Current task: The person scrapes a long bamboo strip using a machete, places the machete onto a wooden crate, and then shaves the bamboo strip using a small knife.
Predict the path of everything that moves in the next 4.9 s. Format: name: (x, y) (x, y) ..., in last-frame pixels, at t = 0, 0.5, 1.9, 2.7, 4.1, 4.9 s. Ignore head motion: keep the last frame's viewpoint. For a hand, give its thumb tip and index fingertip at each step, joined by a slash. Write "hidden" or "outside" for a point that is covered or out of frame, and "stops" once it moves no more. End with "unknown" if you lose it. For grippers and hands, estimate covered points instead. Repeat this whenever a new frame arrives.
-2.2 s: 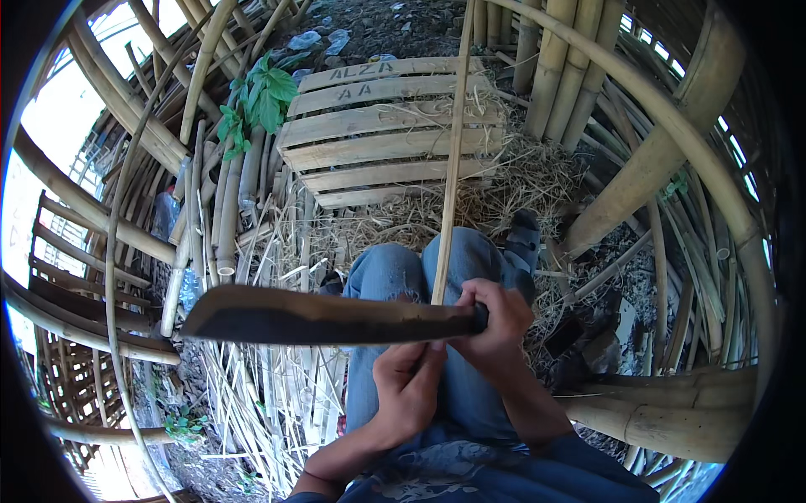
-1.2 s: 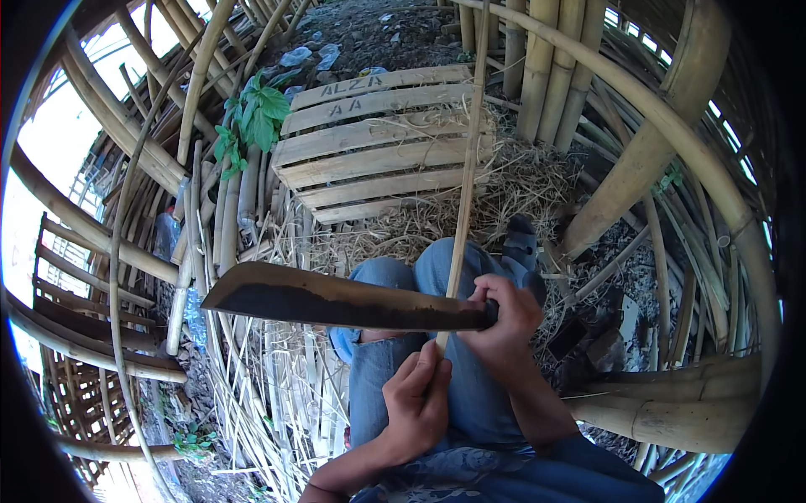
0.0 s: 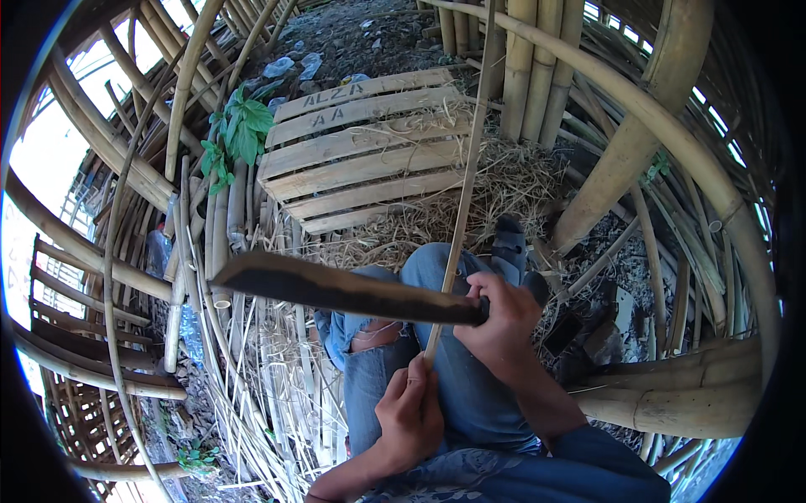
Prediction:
machete with black handle: (378, 298) (383, 301) (409, 217) (443, 184) (444, 153) (421, 159)
long thin bamboo strip: (467, 195) (478, 205) (483, 207) (490, 241) (462, 231) (438, 235)
left hand: (431, 378)/(425, 355) (432, 382)/(429, 362) (440, 392)/(444, 388) (443, 408)/(448, 405) (415, 400)/(426, 385) (387, 411)/(398, 402)
right hand: (467, 302)/(475, 283) (477, 295)/(481, 279) (481, 267)/(493, 244) (503, 243)/(518, 219) (503, 208)/(512, 190) (478, 207)/(489, 188)

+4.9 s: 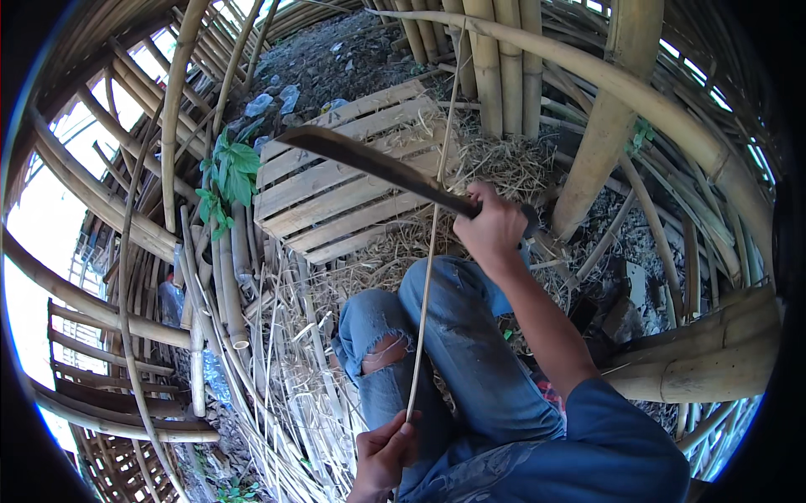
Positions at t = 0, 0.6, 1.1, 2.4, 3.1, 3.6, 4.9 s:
machete with black handle: (403, 176) (410, 204) (432, 164) (377, 358) (381, 322) (396, 285) (447, 171)
long thin bamboo strip: (432, 248) (436, 261) (446, 277) (441, 245) (447, 243) (461, 245) (490, 256)
left hand: (408, 425)/(419, 414) (399, 439)/(411, 429) (400, 443)/(429, 438) (432, 392)/(422, 364) (433, 402)/(430, 379) (435, 418)/(431, 396) (455, 445)/(452, 424)
right hand: (467, 213)/(474, 192) (473, 232)/(475, 219) (445, 230)/(453, 244) (452, 316)/(469, 336) (466, 286)/(478, 306) (474, 264)/(486, 285) (517, 201)/(519, 222)

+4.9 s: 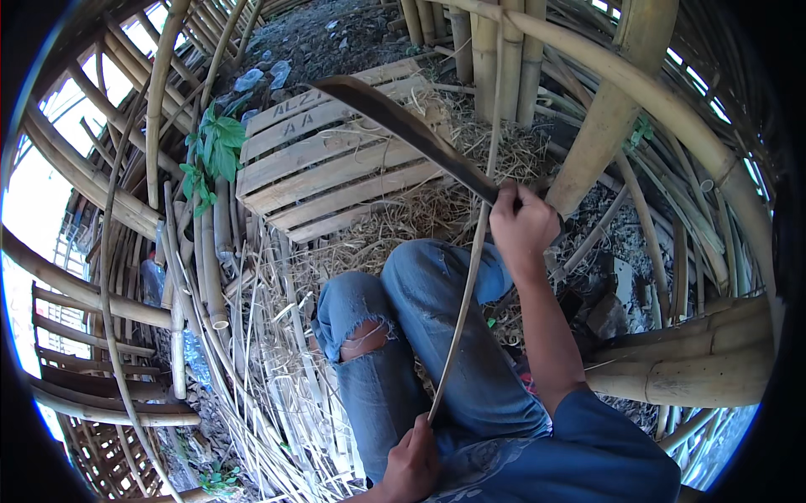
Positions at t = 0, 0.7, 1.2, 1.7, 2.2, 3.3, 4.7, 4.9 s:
machete with black handle: (438, 151) (387, 265) (397, 218) (391, 240) (431, 170) (438, 144) (370, 307) (385, 296)
long thin bamboo strip: (479, 241) (439, 236) (446, 256) (444, 237) (457, 241) (444, 260) (459, 256) (455, 252)
left hand: (435, 436)/(433, 415) (406, 415)/(406, 401) (409, 421)/(409, 412) (408, 418)/(410, 412) (394, 429)/(393, 416) (429, 317)/(464, 320) (430, 332)/(452, 329) (421, 342)/(445, 340)
right hand: (509, 187)/(510, 208) (469, 245)/(475, 266) (483, 219)/(485, 241) (466, 235)/(474, 256) (487, 220)/(473, 237) (465, 254)/(448, 270) (479, 270)/(479, 286) (486, 258)/(486, 275)

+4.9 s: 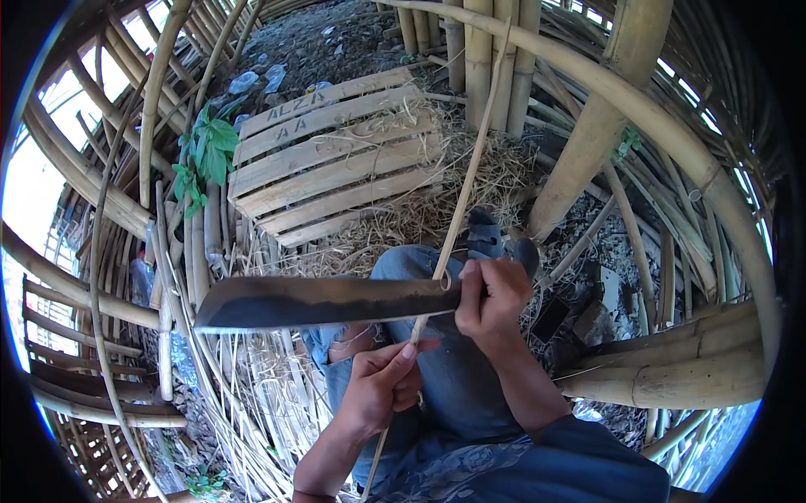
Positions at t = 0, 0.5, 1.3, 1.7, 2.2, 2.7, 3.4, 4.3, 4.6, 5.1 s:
machete with black handle: (375, 299) (407, 220) (389, 277) (426, 216) (526, 132) (381, 112) (363, 132) (355, 130) stops
long thin bamboo strip: (445, 258) (453, 278) (444, 276) (446, 283) (379, 307) (309, 268) (293, 285) (325, 286) (311, 301) (308, 310)
small knife with green handle: hidden hidden hidden hidden hidden hidden (438, 312) (473, 345) (476, 342) (455, 333)
left hand: (410, 345)/(434, 343) (404, 378)/(427, 376) (396, 387)/(423, 384) (386, 416)/(412, 413) (339, 451)/(361, 450) (319, 399)/(348, 396) (302, 384)/(332, 379) (335, 386)/(363, 379) (323, 390)/(353, 379) (321, 388)/(349, 370)
right hand: (475, 264)/(474, 281) (500, 247)/(499, 263) (489, 254)/(491, 272) (517, 225)/(519, 242) (551, 180)/(546, 189) (402, 122)/(417, 128) (387, 130)/(409, 126) (493, 341)/(495, 337) (479, 340)/(493, 336) (477, 330)/(479, 320)

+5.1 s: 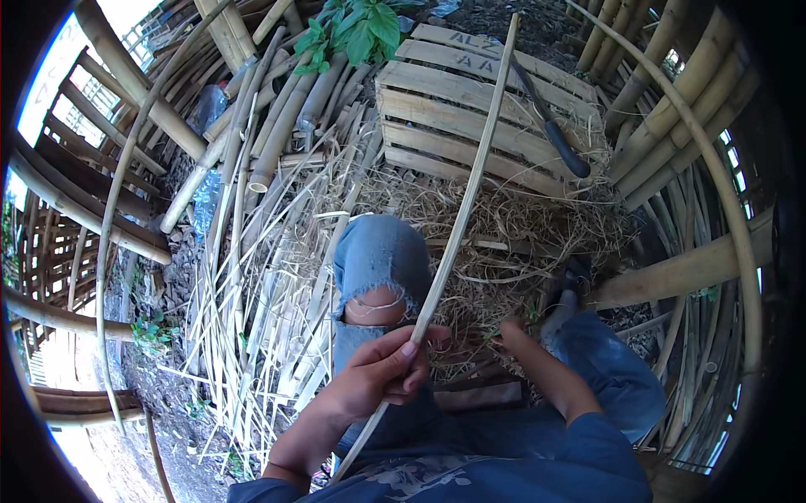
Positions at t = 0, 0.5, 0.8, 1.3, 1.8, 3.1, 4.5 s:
long thin bamboo strip: (451, 251) (466, 217) (492, 156) (488, 147) (490, 152) (534, 189) (534, 200)
small knife with green handle: (492, 337) (564, 248) (601, 217) (554, 193) (553, 183) (551, 196) (566, 189)
left hand: (417, 341)/(449, 334) (450, 251)/(472, 258) (514, 164)/(514, 175) (515, 163)/(506, 175) (522, 170)/(510, 178) (513, 222)/(522, 243) (498, 250)/(507, 264)
right hand: (502, 343)/(507, 336) (538, 260)/(536, 242) (550, 244)/(535, 230) (533, 244)/(525, 231) (533, 235)/(532, 225) (534, 219)/(543, 237) (533, 219)/(550, 231)

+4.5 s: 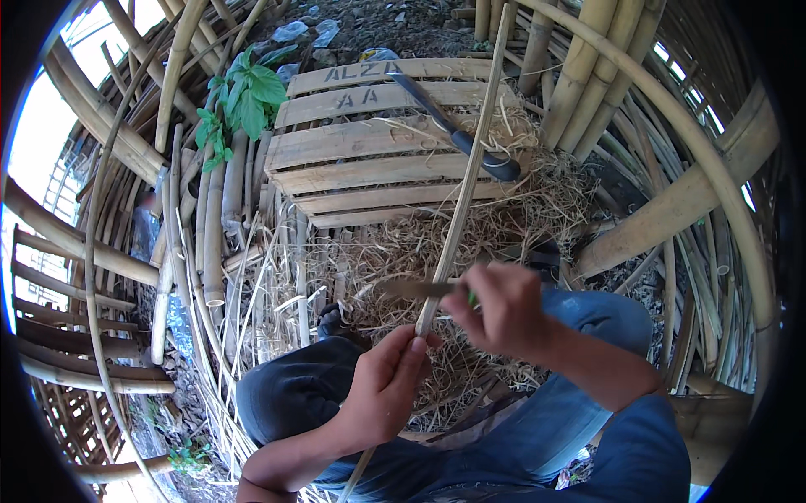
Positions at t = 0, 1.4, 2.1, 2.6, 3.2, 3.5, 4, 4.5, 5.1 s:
long thin bamboo strip: (445, 264) (465, 266) (468, 260) (462, 265) (462, 264) (456, 262) stops
small knife with green handle: (453, 290) (453, 321) (519, 224) (489, 253) (467, 294) (471, 283) (465, 297) (470, 285) (465, 300)
left hand: (421, 341)/(438, 344) (422, 358)/(430, 354) (416, 364)/(423, 364) (413, 361)/(419, 359) (412, 369)/(417, 364) (409, 368)/(417, 363) (408, 369)/(416, 367) (406, 361)/(417, 379) (407, 364)/(423, 384)
right hand: (446, 294)/(475, 287) (448, 329)/(457, 349) (515, 227)/(520, 253) (479, 272)/(481, 292) (461, 294)/(471, 322) (466, 281)/(475, 310) (465, 298)/(461, 313) (473, 301)/(459, 303) (471, 291)/(479, 311)

